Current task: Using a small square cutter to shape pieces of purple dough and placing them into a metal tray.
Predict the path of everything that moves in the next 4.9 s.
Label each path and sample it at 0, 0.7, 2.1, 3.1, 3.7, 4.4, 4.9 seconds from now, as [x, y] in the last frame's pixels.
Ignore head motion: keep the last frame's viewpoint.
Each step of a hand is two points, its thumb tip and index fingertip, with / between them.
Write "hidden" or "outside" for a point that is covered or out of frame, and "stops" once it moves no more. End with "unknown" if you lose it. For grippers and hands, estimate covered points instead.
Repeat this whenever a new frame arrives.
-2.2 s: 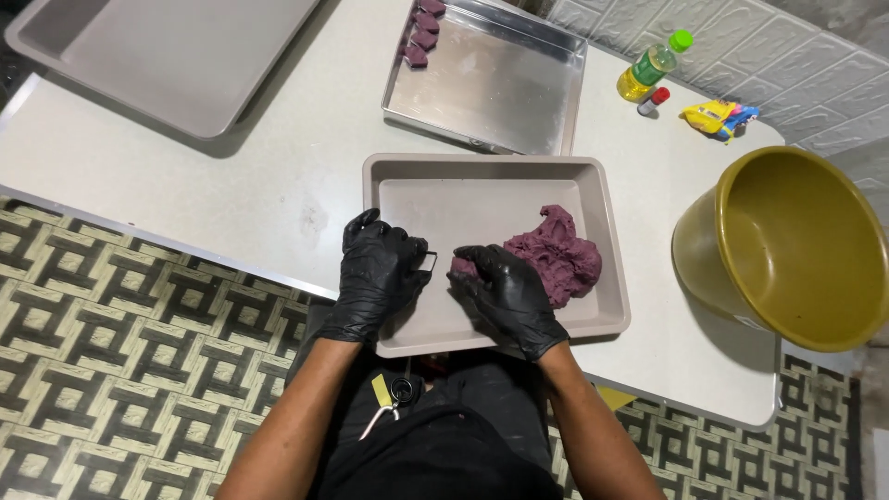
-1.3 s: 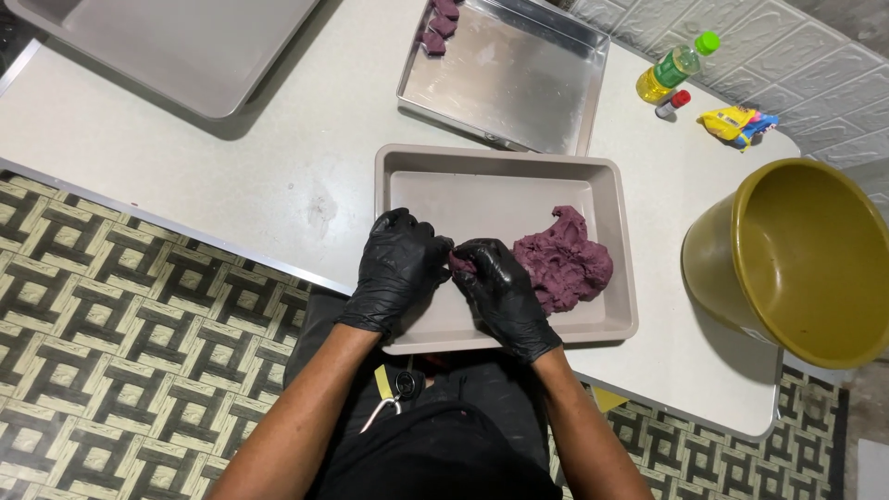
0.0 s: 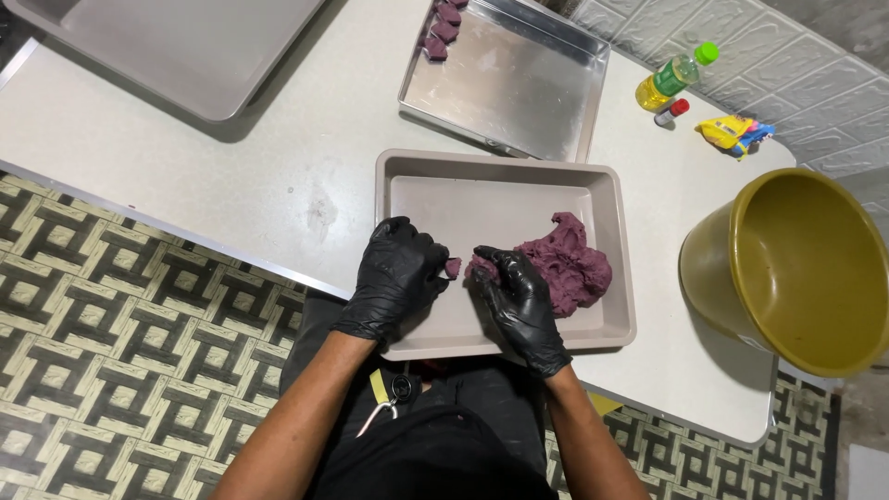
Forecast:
small lump of purple dough: [482, 268] [465, 273] [468, 272] [496, 251] stops
right hand: [476, 272]/[479, 249] [453, 285]/[455, 266] [467, 276]/[471, 258] [455, 306]/[467, 272] [462, 289]/[467, 261] [458, 287]/[456, 261] [447, 297]/[469, 255]

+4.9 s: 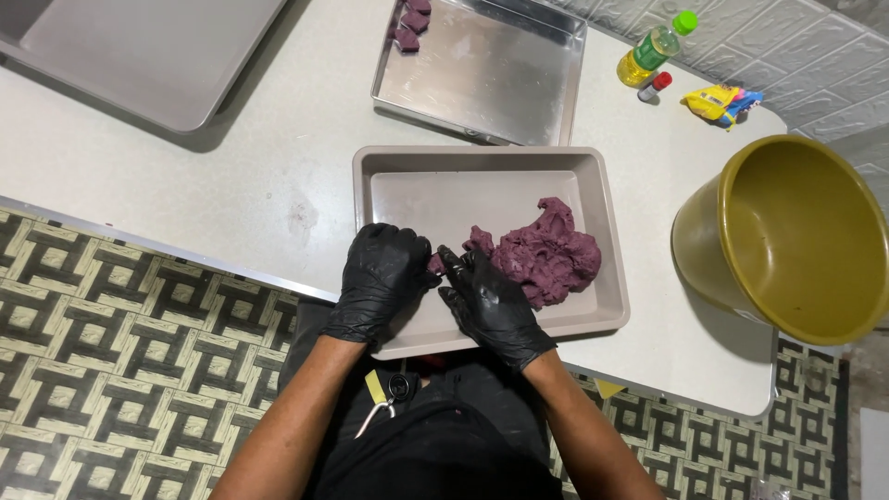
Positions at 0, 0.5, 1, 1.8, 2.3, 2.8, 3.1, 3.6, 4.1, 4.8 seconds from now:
left hand: [430, 283]/[422, 263] [426, 281]/[420, 263] [428, 281]/[419, 264] [432, 277]/[420, 265] [435, 275]/[421, 265] [435, 273]/[419, 264] [434, 271]/[416, 261] [434, 268]/[413, 257] [417, 264]/[412, 255] [403, 263]/[413, 251]
right hand: [432, 291]/[452, 247] [439, 284]/[433, 242] [445, 282]/[443, 247] [450, 289]/[447, 249] [450, 296]/[447, 263] [445, 289]/[449, 255] [457, 279]/[450, 242] [437, 270]/[458, 255] [424, 276]/[447, 231] [426, 255]/[442, 249]

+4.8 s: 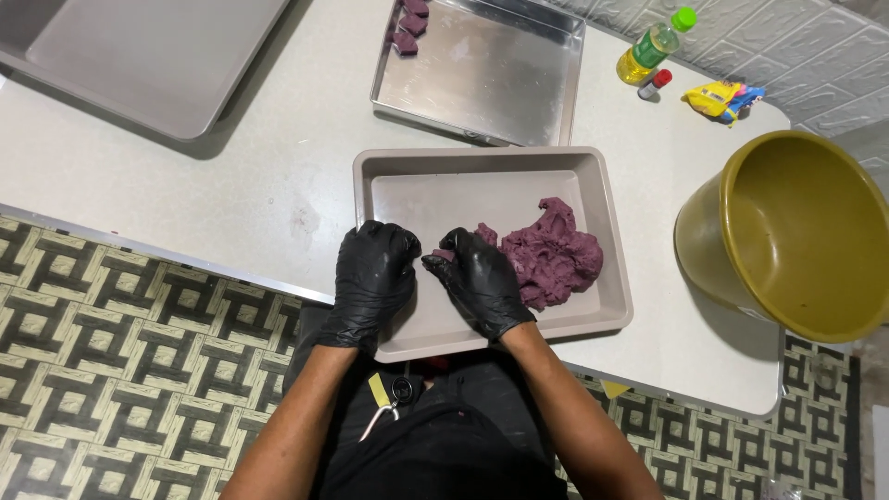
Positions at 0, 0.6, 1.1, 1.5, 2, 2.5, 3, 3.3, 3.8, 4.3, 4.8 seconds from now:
left hand: [406, 265]/[415, 253] [406, 260]/[414, 252] [408, 261]/[413, 253] [408, 260]/[414, 254] [427, 277]/[437, 237] [446, 289]/[431, 252] [446, 288]/[430, 255] [445, 284]/[429, 257] [446, 273]/[436, 256] [443, 276]/[440, 256] [440, 276]/[433, 254]
right hand: [428, 257]/[443, 250] [435, 250]/[446, 249] [445, 250]/[451, 250] [437, 257]/[446, 247] [458, 283]/[445, 252] [468, 278]/[447, 252] [446, 306]/[438, 278] [457, 292]/[456, 265] [459, 293]/[464, 260] [452, 289]/[454, 267] [472, 277]/[448, 249]

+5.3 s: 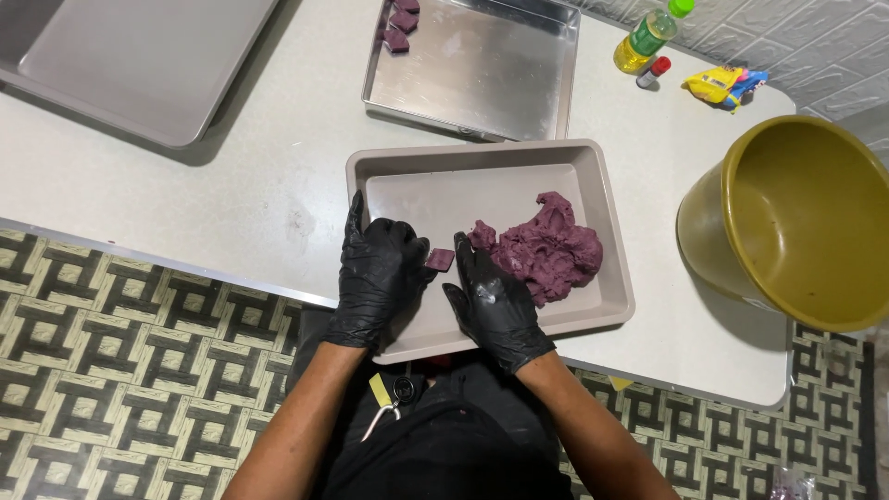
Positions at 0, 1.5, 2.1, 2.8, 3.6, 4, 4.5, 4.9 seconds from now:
small square cutter: [439, 260] [443, 260] [449, 255] [452, 254] [452, 255] [455, 255] [413, 228] [429, 237]
diamond-shaped purple dough piece: [439, 260] [445, 258] [453, 255] [457, 253] [458, 253] [450, 256] stops
left hand: [434, 275]/[426, 256] [441, 298]/[443, 237] [446, 271]/[442, 245] [455, 266]/[448, 240] [458, 261]/[448, 232] [458, 256]/[448, 225] [420, 240]/[408, 212] [439, 251]/[441, 222]
right hand: [439, 290]/[453, 238] [489, 291]/[504, 281] [490, 291]/[499, 281] [488, 296]/[495, 281] [489, 293]/[499, 279] [486, 296]/[495, 279] [489, 296]/[492, 272] [622, 280]/[556, 233]

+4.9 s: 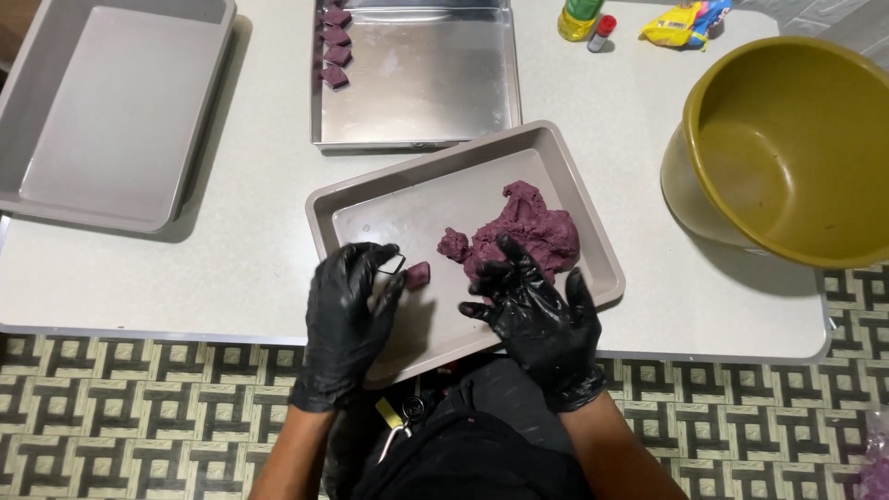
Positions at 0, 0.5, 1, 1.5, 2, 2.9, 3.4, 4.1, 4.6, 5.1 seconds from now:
left hand: [397, 277]/[392, 249] [504, 350]/[488, 280] [469, 350]/[440, 282] [460, 297]/[435, 267] [455, 299]/[449, 245] [475, 288]/[480, 246] [293, 291]/[316, 249] [290, 276]/[277, 259] [300, 275]/[288, 260] [306, 275]/[293, 255]
right hand: [571, 271]/[501, 236] [610, 279]/[511, 200] [546, 253]/[502, 205] [550, 253]/[509, 184] [584, 260]/[564, 191] [630, 269]/[626, 227] [419, 299]/[414, 270] [418, 285]/[415, 272] [418, 294]/[412, 270] [393, 289]/[386, 281]

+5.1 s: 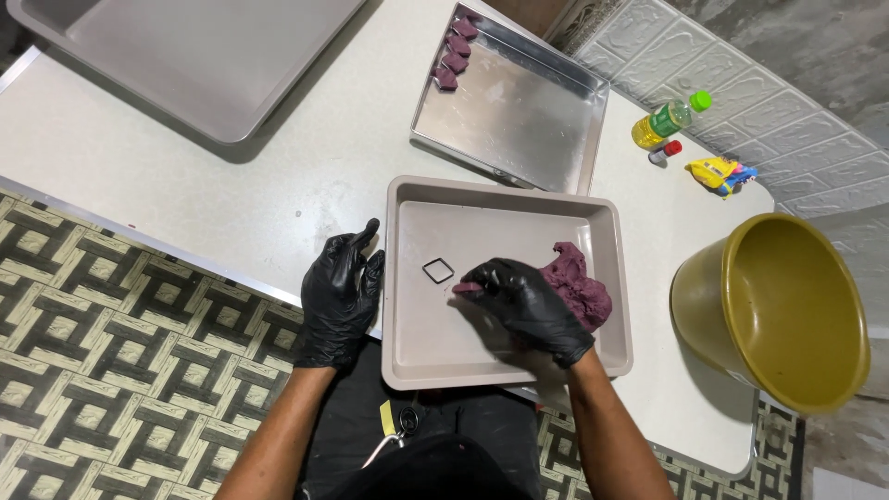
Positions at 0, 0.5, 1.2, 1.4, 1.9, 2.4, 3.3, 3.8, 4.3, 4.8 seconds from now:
small square cutter: [438, 271] [438, 271] [438, 271] [438, 271] [438, 271] [438, 271] [444, 274] [438, 278] [458, 286] [485, 301]
diamond-shaped purple dough piece: [467, 289] [463, 104] [441, 99] stops
small lump of purple dough: [503, 274] [503, 274] [503, 274] [503, 274] [503, 274] [503, 274] [503, 274] [501, 271] [505, 280] [547, 298]
left hand: [382, 250]/[379, 226] [378, 246]/[372, 220] [378, 248]/[372, 223] [377, 248]/[372, 224] [377, 247]/[373, 224] [378, 247]/[373, 225] [436, 291]/[450, 263] [432, 292]/[437, 266] [456, 305]/[457, 276] [486, 323]/[485, 289]
right hand: [467, 297]/[462, 286] [457, 105]/[462, 99] [441, 104]/[444, 92] [432, 106]/[436, 99] [447, 96]/[453, 85] [487, 124]/[481, 108] [463, 303]/[458, 282] [501, 304]/[495, 291] [508, 294]/[516, 279] [547, 306]/[554, 282]

